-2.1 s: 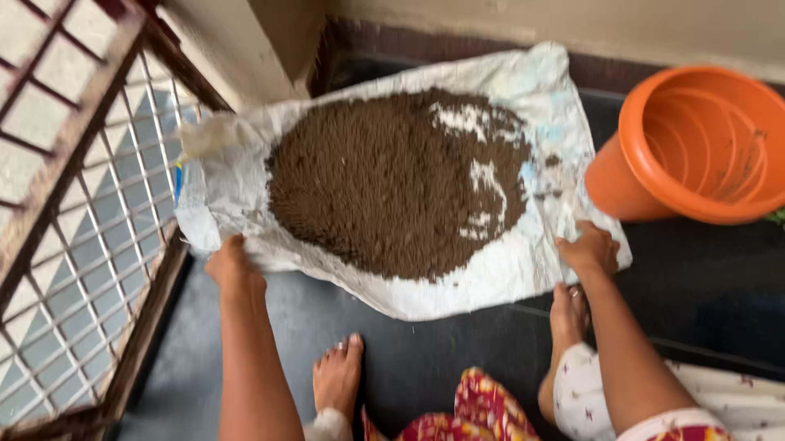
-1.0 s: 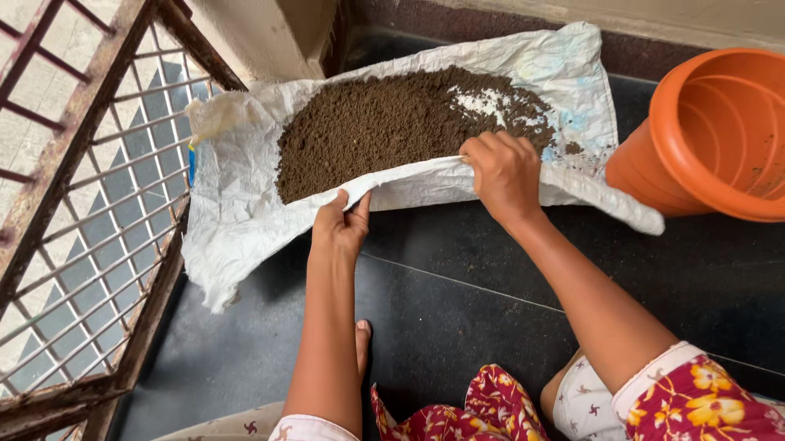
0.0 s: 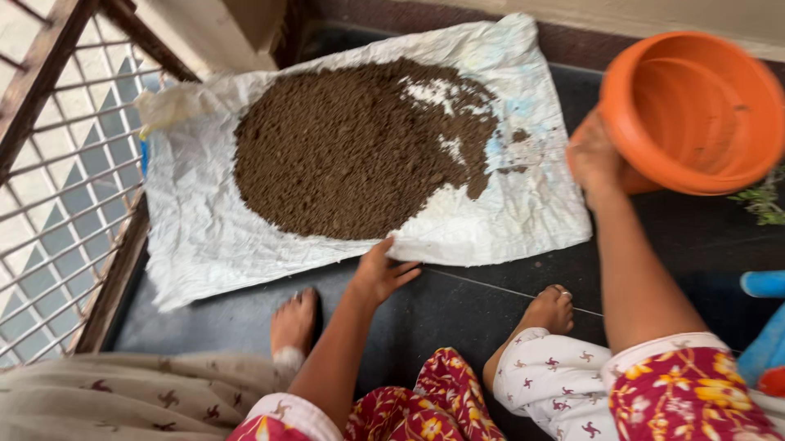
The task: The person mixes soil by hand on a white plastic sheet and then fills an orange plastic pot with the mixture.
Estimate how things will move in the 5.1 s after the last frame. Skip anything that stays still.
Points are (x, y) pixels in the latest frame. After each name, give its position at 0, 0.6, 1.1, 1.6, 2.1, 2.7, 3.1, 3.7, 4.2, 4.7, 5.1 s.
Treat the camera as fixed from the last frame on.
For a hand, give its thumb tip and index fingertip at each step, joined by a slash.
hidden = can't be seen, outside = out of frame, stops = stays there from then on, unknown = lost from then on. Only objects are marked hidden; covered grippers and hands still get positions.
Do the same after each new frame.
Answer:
white plastic sheet: (365, 162) (365, 165) (297, 171) (361, 170) (392, 164) (320, 207) (376, 196) (376, 198) (376, 198) (375, 216) (378, 195)
orange plastic pot: (681, 116) (626, 172) stops
pile of brown soil: (353, 149) (354, 142) (291, 150) (310, 147) (298, 60) (298, 60) (298, 60) (298, 60) (341, 159) (350, 209) (359, 198)
left hand: (393, 238)/(398, 241) (392, 225)/(402, 223) (380, 215)/(389, 213) (405, 236)/(421, 249) (345, 126)/(356, 125) (313, 88)/(295, 64) (301, 91)/(285, 72) (277, 89)/(282, 87) (270, 108)/(274, 107) (267, 141)/(274, 140) (257, 110)/(267, 107)
right hand: (577, 147)/(596, 119) (538, 206)/(550, 196) (344, 111)/(345, 87) (553, 94)/(540, 61) outside (400, 74)/(389, 70) (444, 90)/(472, 83) (409, 73)/(397, 52) (402, 93)/(399, 90) (424, 134)/(423, 124) (417, 68)/(409, 46)

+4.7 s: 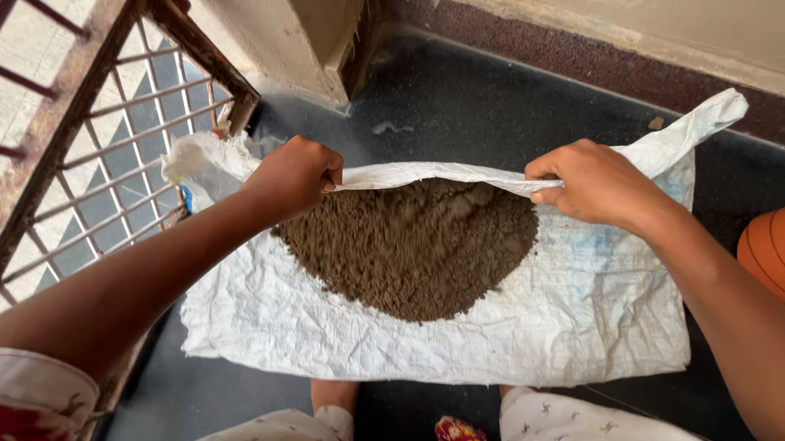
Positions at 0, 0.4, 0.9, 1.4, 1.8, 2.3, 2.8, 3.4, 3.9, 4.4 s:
white plastic sheet: (439, 263) (444, 237) (441, 219) (441, 219) (434, 208) (441, 224) (440, 219) (432, 216) (423, 218) (418, 231)
pile of brown soil: (407, 245) (413, 216) (413, 216) (413, 216) (413, 216) (402, 223) (404, 201) stops
left hand: (328, 185)/(336, 184) (316, 137)/(328, 132) (344, 178)/(318, 143) (359, 122)/(350, 88) (350, 96)/(361, 57) (335, 96)/(349, 95) (361, 144)/(374, 157) (354, 135)/(376, 146) (354, 135)/(374, 147) (351, 147)/(373, 157)
right hand: (530, 200)/(527, 183) (532, 107)/(526, 77) (475, 144)/(494, 117) (484, 91)/(480, 59) (501, 86)/(480, 46) (503, 128)/(482, 136) (439, 70)/(437, 44) (390, 44)/outside (361, 45)/(372, 2) (403, 36)/(415, 41)

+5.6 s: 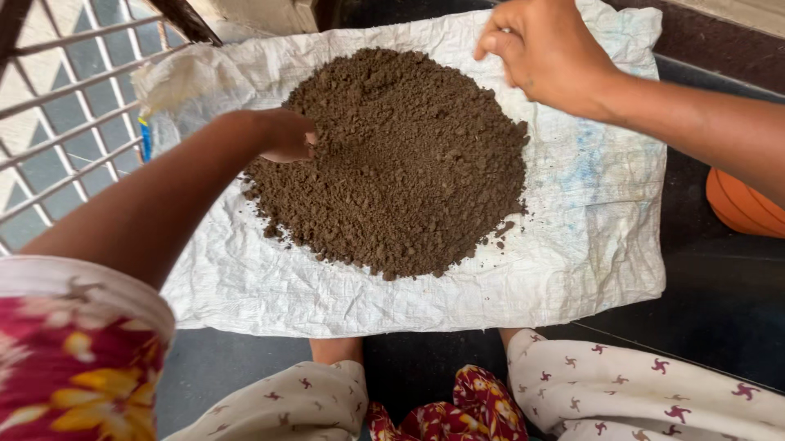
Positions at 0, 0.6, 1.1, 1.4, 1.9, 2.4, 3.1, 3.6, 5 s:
white plastic sheet: (411, 178) (411, 178) (411, 178) (405, 170) (404, 184) (395, 188) (392, 188) (396, 186) (413, 172)
left hand: (311, 159)/(311, 147) (289, 131)/(306, 94) (290, 87)/(306, 41) (304, 68)/(318, 30) (326, 83)/(356, 60) (316, 94)/(358, 70) (317, 97)/(352, 71) (314, 101)/(350, 75) (307, 134)/(326, 91)
right hand: (490, 35)/(487, 57) (492, 93)/(476, 100) (427, 65)/(431, 21) (419, 49)/(420, 11) (416, 28)/(415, 28) (390, 25)/outside (334, 19)/outside (387, 42)/(374, 43) (475, 32)/(465, 12)

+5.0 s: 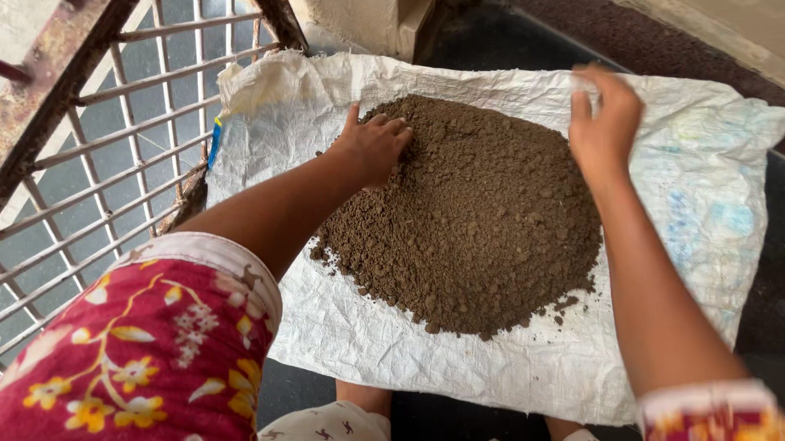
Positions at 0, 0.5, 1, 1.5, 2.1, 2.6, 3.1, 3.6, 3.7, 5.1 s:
pile of brown soil: (464, 214) (464, 214) (464, 214) (464, 214) (464, 214) (454, 220) (449, 253) (234, 404) stops
left hand: (382, 167)/(410, 127) (406, 157)/(416, 121) (415, 161)/(424, 123) (403, 178)/(418, 134) (355, 240)/(378, 192) (350, 251)/(378, 202) (368, 261)/(395, 205) (420, 290)/(425, 259) (442, 294)/(451, 262) (676, 158)/(607, 124)
right hand: (581, 98)/(574, 77) (522, 80)/(544, 34) (504, 72)/(483, 38) (534, 88)/(522, 81) (455, 230)/(481, 192) (475, 211)/(495, 159) (487, 249)/(539, 206) (633, 217)/(618, 231) (593, 261)/(558, 243) outside/(777, 306)

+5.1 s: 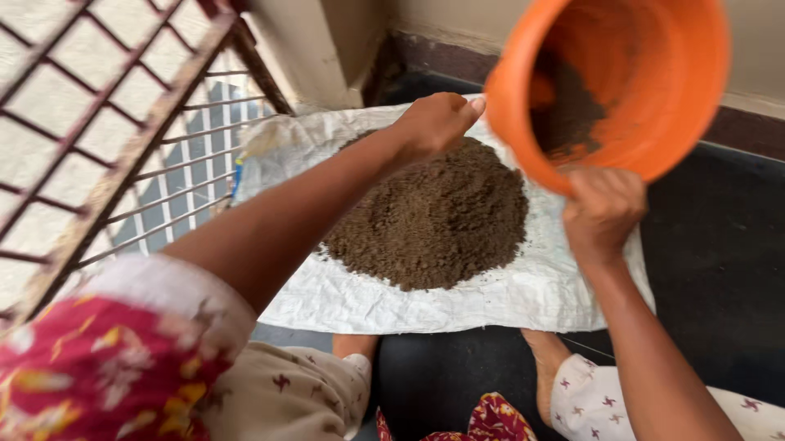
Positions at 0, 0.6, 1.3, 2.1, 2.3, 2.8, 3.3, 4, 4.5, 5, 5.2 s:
orange plastic pot: (607, 86) (388, 214) (391, 199) (382, 229) (398, 210) (407, 167) (333, 131) (290, 155) (291, 158) (295, 159) (300, 158)
left hand: (487, 104)/(465, 105) (354, 213)/(358, 202) (369, 215)/(369, 204) (386, 245)/(374, 233) (389, 232)/(380, 223) (390, 192)/(386, 192) (325, 156)/(326, 162) (279, 178)/(280, 183) (281, 178)/(283, 185) (284, 180)/(287, 184) (288, 177)/(291, 184)
right hand: (588, 185)/(578, 186) (387, 215)/(389, 203) (379, 225)/(382, 210) (383, 220)/(365, 223) (388, 198)/(369, 204) (422, 135)/(402, 130) (504, 118)/(491, 96) (461, 149)/(450, 149) (443, 165)/(433, 158) (466, 160)/(474, 168) (466, 158)/(464, 172)

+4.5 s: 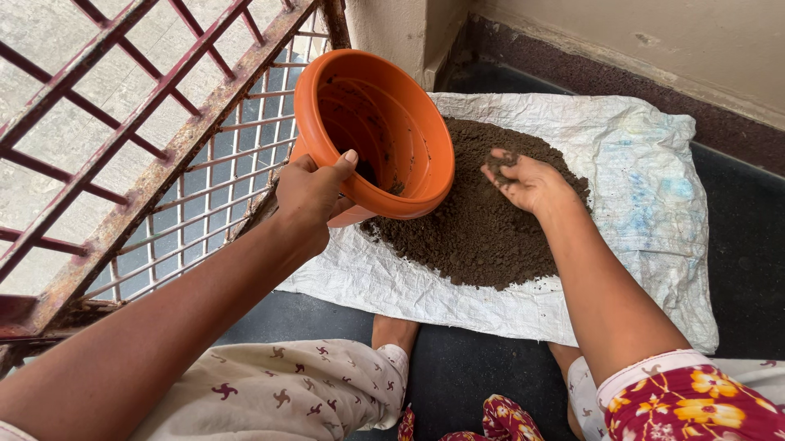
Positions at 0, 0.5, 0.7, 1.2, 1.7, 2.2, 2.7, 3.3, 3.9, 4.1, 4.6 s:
orange plastic pot: (370, 137) (373, 140) (378, 139) (380, 142) (379, 145) (477, 197) (476, 185) (477, 188) (468, 139) (412, 120) (350, 109)
left hand: (351, 156)/(350, 163) (354, 158)/(353, 163) (358, 156)/(357, 164) (360, 157)/(359, 162) (358, 157)/(357, 161) (418, 226)/(409, 207) (420, 216)/(403, 179) (426, 223)/(413, 199) (418, 175)/(414, 173) (381, 144)/(385, 151) (326, 132)/(326, 141)
right hand: (503, 162)/(492, 154) (527, 160)/(533, 170) (527, 158)/(522, 172) (525, 169)/(510, 180) (526, 168)/(513, 170) (400, 192)/(393, 169) (448, 169)/(453, 162) (424, 165)/(403, 155) (446, 133)/(424, 129) (488, 116)/(472, 106) (566, 149)/(556, 140)

